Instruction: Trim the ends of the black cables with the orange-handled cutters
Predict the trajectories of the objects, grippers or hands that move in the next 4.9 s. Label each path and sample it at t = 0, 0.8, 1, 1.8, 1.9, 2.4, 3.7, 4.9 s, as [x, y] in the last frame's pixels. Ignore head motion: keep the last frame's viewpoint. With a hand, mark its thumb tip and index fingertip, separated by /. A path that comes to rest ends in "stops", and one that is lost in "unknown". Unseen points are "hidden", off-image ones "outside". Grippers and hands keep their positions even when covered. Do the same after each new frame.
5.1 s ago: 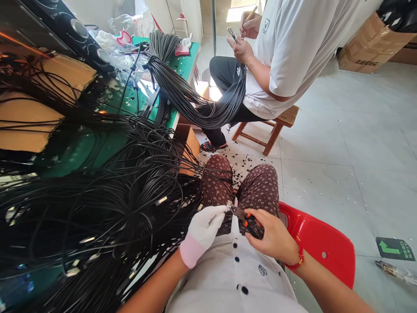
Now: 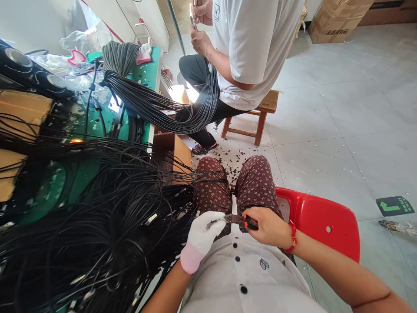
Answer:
orange-handled cutters: [245, 221] [244, 220] [247, 215] [240, 199] [239, 198] [239, 195] [240, 215] [242, 215]
black cable with metal connectors: [222, 218] [222, 218] [223, 218] [228, 211] [227, 211] [221, 205] stops
left hand: [222, 221]/[226, 218] [223, 222]/[227, 217] [224, 221]/[226, 217] [225, 215]/[229, 216] [225, 215]/[229, 213] [222, 209]/[225, 216] stops
right hand: [247, 224]/[246, 226] [247, 224]/[245, 224] [247, 220]/[244, 219] [235, 207]/[236, 206] [233, 205]/[235, 204] [234, 204]/[235, 200] [242, 220]/[242, 215] [243, 218]/[245, 219]

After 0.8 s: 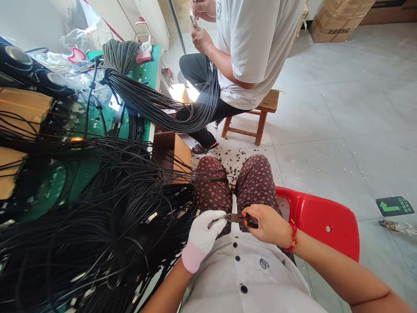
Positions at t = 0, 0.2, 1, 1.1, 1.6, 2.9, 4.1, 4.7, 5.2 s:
orange-handled cutters: [244, 219] [247, 214] [240, 198] [239, 197] [239, 194] [239, 214] [242, 214] [238, 196] [240, 196]
black cable with metal connectors: [222, 217] [222, 217] [228, 210] [227, 210] [221, 204] [223, 207] [222, 206] [229, 209] [232, 210]
left hand: [223, 221]/[227, 216] [224, 220]/[226, 216] [225, 214]/[229, 215] [225, 214]/[229, 212] [222, 208]/[225, 215] [222, 209]/[226, 211] [222, 209]/[226, 212] [226, 215]/[230, 212] [230, 216]/[234, 212]
right hand: [247, 223]/[245, 223] [247, 219]/[244, 218] [235, 206]/[236, 205] [233, 204]/[235, 203] [234, 204]/[235, 199] [242, 219]/[242, 214] [243, 218]/[245, 218] [230, 203]/[234, 206] [232, 204]/[235, 205]

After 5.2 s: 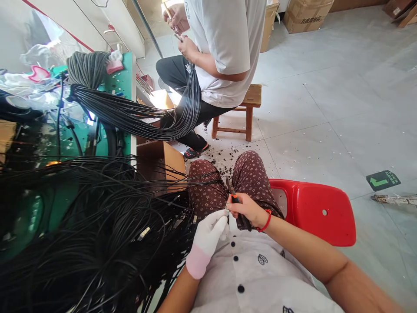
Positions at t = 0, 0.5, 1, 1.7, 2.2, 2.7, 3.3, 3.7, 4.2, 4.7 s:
orange-handled cutters: [233, 197] [236, 210] [238, 210] [234, 210] [235, 207] [242, 214] [245, 216] [246, 219] stops
black cable with metal connectors: [227, 212] [218, 208] [217, 208] [226, 224] [223, 216] [225, 215] [224, 217] stops
left hand: [225, 218]/[230, 214] [220, 214]/[223, 213] [219, 214]/[221, 210] [224, 217]/[226, 228] [220, 216]/[221, 209] [217, 218]/[222, 213] stops
right hand: [226, 206]/[230, 207] [238, 214]/[237, 208] [238, 214]/[239, 214] [229, 214]/[227, 213] [230, 217]/[230, 211] [245, 220]/[243, 215] [248, 220]/[250, 219] [251, 223]/[251, 222] [249, 225]/[248, 224] [251, 226]/[250, 227]

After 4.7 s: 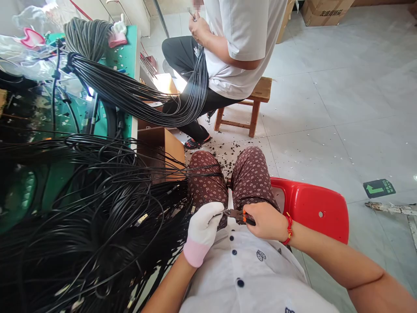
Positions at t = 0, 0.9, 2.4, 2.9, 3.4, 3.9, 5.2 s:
orange-handled cutters: [244, 217] [238, 205] [239, 209] [239, 211] [241, 208] [239, 209] [237, 211]
black cable with metal connectors: [223, 213] [225, 212] [223, 201] stops
left hand: [217, 213]/[223, 208] [223, 214]/[229, 208] [222, 208]/[221, 201] [221, 208]/[220, 201] [219, 205]/[220, 201] [220, 206]/[222, 200] [218, 203]/[222, 215]
right hand: [249, 221]/[248, 222] [228, 207]/[229, 206] [240, 213]/[241, 211] [240, 216]/[241, 215] [239, 213]/[242, 213] [240, 212]/[241, 212] [237, 216]/[237, 212]

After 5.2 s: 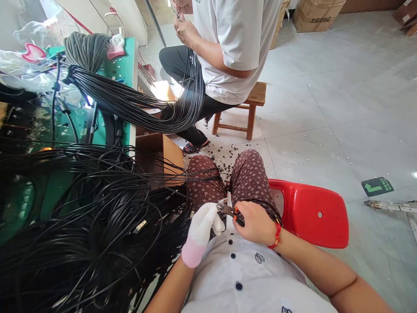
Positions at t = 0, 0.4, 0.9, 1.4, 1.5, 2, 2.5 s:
orange-handled cutters: [235, 215] [236, 214] [237, 214] [264, 195] [288, 190] [314, 211] [325, 217]
black cable with metal connectors: [219, 206] [218, 206] [220, 207] [224, 203] [224, 200] [235, 201] [220, 211]
left hand: [216, 207]/[221, 219] [217, 213]/[224, 216] [217, 213]/[224, 211] [219, 211]/[224, 205] [221, 211]/[224, 204] [233, 211]/[234, 208] [236, 227]/[238, 226]
right hand: [236, 219]/[237, 216] [237, 219]/[237, 216] [238, 219]/[239, 217] [260, 197]/[263, 198] [278, 192]/[281, 193] [307, 204]/[318, 206] [209, 201]/[205, 211]

